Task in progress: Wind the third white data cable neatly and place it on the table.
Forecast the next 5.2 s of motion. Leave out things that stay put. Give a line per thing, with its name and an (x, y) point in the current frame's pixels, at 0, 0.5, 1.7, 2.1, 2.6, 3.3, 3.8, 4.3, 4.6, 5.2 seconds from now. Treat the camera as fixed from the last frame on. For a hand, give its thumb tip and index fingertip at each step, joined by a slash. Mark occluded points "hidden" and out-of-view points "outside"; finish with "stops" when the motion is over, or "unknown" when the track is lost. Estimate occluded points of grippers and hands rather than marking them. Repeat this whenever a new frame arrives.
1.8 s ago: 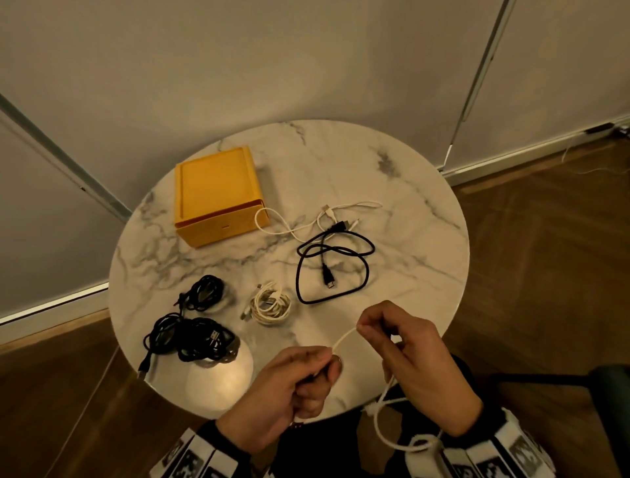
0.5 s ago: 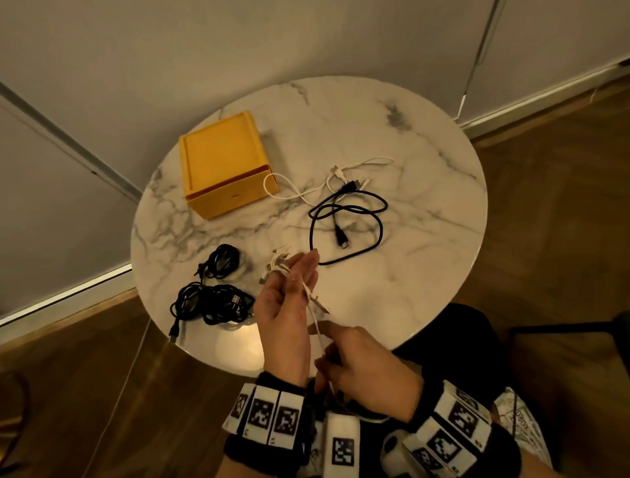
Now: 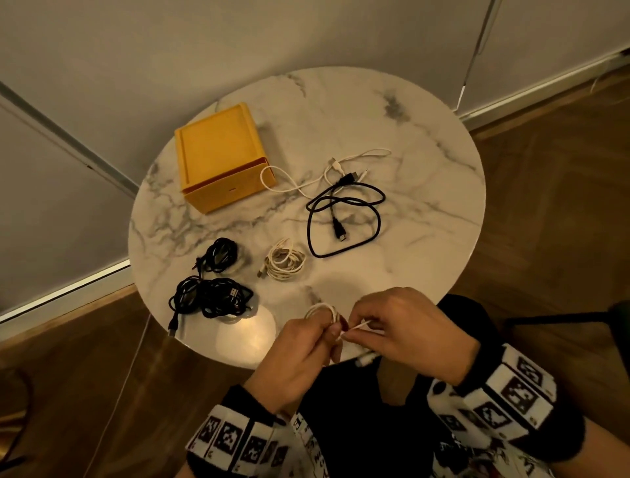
white USB cable: (330, 320) (327, 339) (300, 304) (302, 284) (300, 284) (317, 281) (326, 284) (315, 290) (319, 296) (320, 298)
left hand: (340, 323)/(340, 340) (321, 318)/(326, 353) (277, 267)/(283, 272) (269, 261)/(278, 263) (275, 258)/(277, 265) (320, 269)/(330, 272) (335, 288)/(346, 280) (316, 288)/(324, 293) (318, 293)/(322, 285) (314, 293)/(308, 261)
right hand: (341, 334)/(348, 330) (341, 309)/(329, 302) (326, 311)/(327, 301) (314, 323)/(319, 321) (323, 310)/(322, 300) (332, 287)/(333, 288) (345, 267)/(350, 275) (326, 291)/(330, 294) (329, 292)/(329, 296) (328, 296)/(331, 300)

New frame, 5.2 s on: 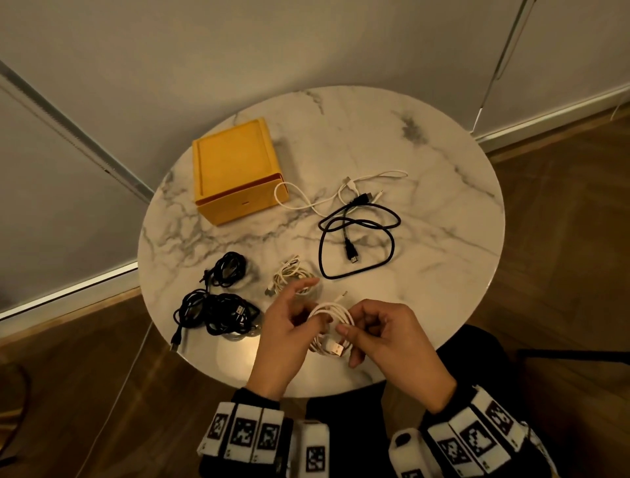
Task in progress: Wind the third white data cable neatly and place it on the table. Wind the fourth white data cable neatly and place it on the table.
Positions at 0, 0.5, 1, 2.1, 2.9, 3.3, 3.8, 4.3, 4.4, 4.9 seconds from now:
white USB cable: (331, 326) (316, 318) (317, 326) (319, 311) stops
white USB cable: (327, 199) (327, 199) (327, 199) (327, 199) (326, 43) (357, 41) (426, 111) (477, 239) (459, 264) (451, 341)
left hand: (324, 320)/(320, 285) (311, 321)/(304, 308) (312, 329)/(306, 351) (312, 187)/(312, 169) (290, 17)/(290, 7) outside (335, 33)/(351, 37) (417, 312)/(417, 316) (388, 302)/(384, 309) (351, 369)/(341, 385)
right hand: (338, 324)/(342, 329) (323, 316)/(326, 318) (319, 312)/(326, 303) (401, 249)/(398, 280) (395, 210)/(390, 231) (335, 139)/(339, 111) (418, 102)/(411, 127) (513, 198)/(495, 213) (493, 226)/(479, 241) (486, 330)/(505, 357)

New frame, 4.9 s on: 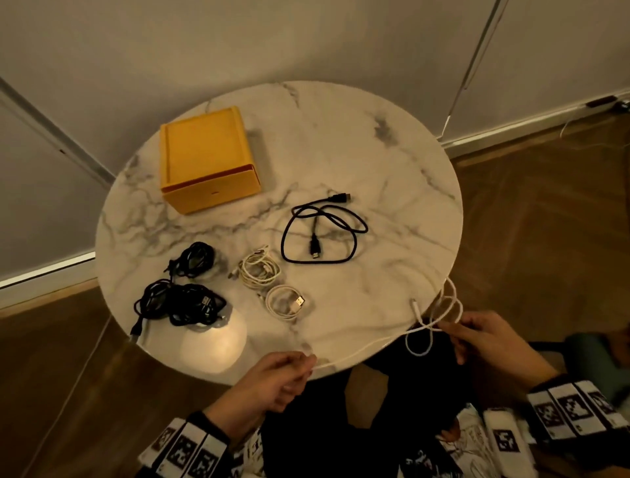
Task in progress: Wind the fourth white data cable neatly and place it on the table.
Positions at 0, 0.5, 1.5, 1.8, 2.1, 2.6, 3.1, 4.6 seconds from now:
white USB cable: (408, 330) (359, 353) (314, 312) (277, 315) (268, 325) (286, 340) (288, 358) (287, 349)
left hand: (314, 356)/(304, 372) (306, 330)/(320, 342) (284, 307)/(313, 303) (256, 281)/(268, 261) (252, 287)/(262, 267) (279, 323)/(292, 315) (291, 328)/(301, 356) (271, 302)/(311, 287)
right hand: (440, 320)/(455, 344) (422, 318)/(418, 322) (309, 316)/(313, 339) (283, 367)/(274, 369) (272, 376)/(278, 380) (299, 355)/(301, 349) (297, 348)/(287, 326) (277, 342)/(272, 363)

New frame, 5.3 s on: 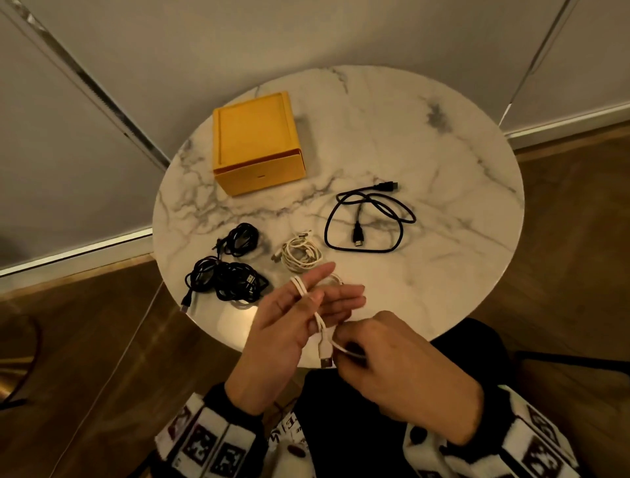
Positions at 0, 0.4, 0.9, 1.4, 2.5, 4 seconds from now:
white USB cable: (318, 320) (334, 338) (338, 356) (327, 319) (336, 324) (364, 381)
left hand: (317, 291)/(335, 265) (335, 330)/(349, 345) (351, 339)/(350, 396) (311, 283)/(336, 290) (334, 338)/(322, 341) (348, 366)/(332, 408)
right hand: (332, 352)/(354, 366) (335, 376)/(340, 368) (348, 322)/(353, 313) (331, 322)/(319, 325) (353, 349)/(328, 338) (382, 340)/(370, 327)

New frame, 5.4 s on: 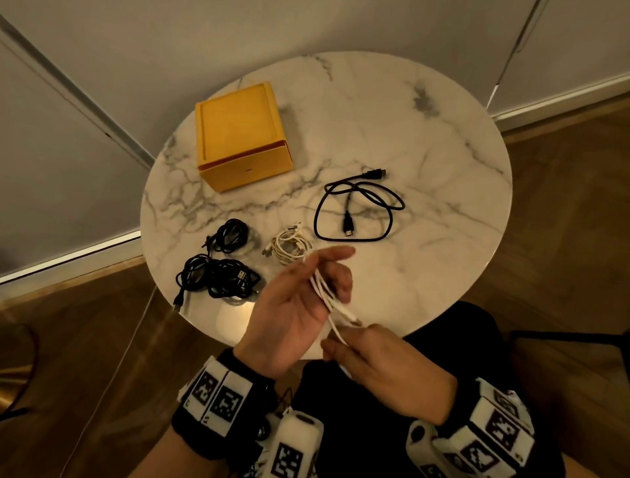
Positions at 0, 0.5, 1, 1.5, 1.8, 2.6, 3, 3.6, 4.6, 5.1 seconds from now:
white USB cable: (328, 299) (313, 304) (325, 353) (318, 333) (311, 327) (312, 334) (323, 330) (339, 316) (346, 303) (356, 304)
left hand: (315, 255)/(353, 253) (310, 268)/(336, 264) (342, 337)/(344, 379) (316, 301)/(316, 338) (310, 291)/(314, 325) (316, 284)/(307, 335) (325, 288)/(317, 332) (335, 273)/(345, 286) (332, 262)/(354, 279) (346, 251)/(362, 277)
right hand: (320, 344)/(332, 358) (333, 349)/(343, 354) (347, 334)/(339, 324) (317, 309)/(317, 315) (314, 304)/(313, 323) (316, 323)/(313, 336) (322, 320)/(320, 334) (339, 294)/(336, 315) (383, 297)/(379, 293) (358, 308)/(352, 297)

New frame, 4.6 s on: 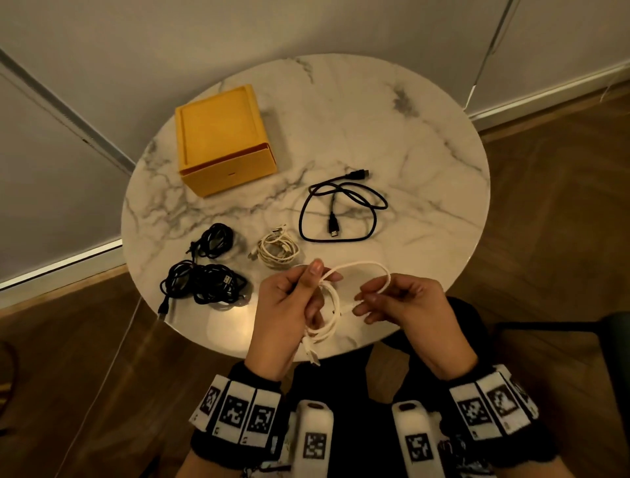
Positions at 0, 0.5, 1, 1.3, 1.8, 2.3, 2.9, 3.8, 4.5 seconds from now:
white USB cable: (332, 304) (341, 303) (342, 301) (338, 295) (338, 294) (342, 296) (338, 296) (327, 288) (335, 272)
left hand: (316, 263)/(339, 279) (329, 252)/(346, 277) (333, 256)/(341, 282) (325, 253)/(331, 273) (318, 251)/(333, 273) (326, 258)/(338, 276) (332, 251)/(337, 262) (328, 241)/(322, 253) (306, 232)/(323, 245)
right hand: (368, 296)/(365, 292) (344, 307)/(337, 297) (359, 278)/(336, 284) (355, 274)/(330, 275) (363, 308)/(361, 294) (330, 310)/(330, 317) (329, 321)/(322, 315) (351, 339)/(356, 344) (374, 263)/(356, 266)

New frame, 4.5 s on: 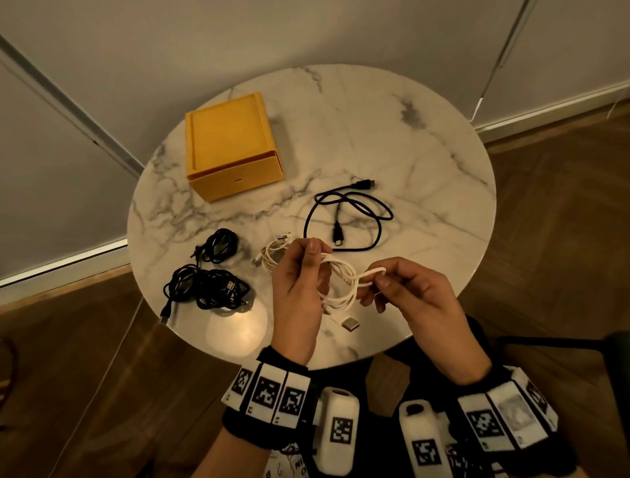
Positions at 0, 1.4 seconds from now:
white USB cable: (340, 283) (384, 292)
left hand: (312, 242)/(328, 256) (376, 240)/(370, 273)
right hand: (380, 276)/(361, 278) (394, 287)/(383, 271)

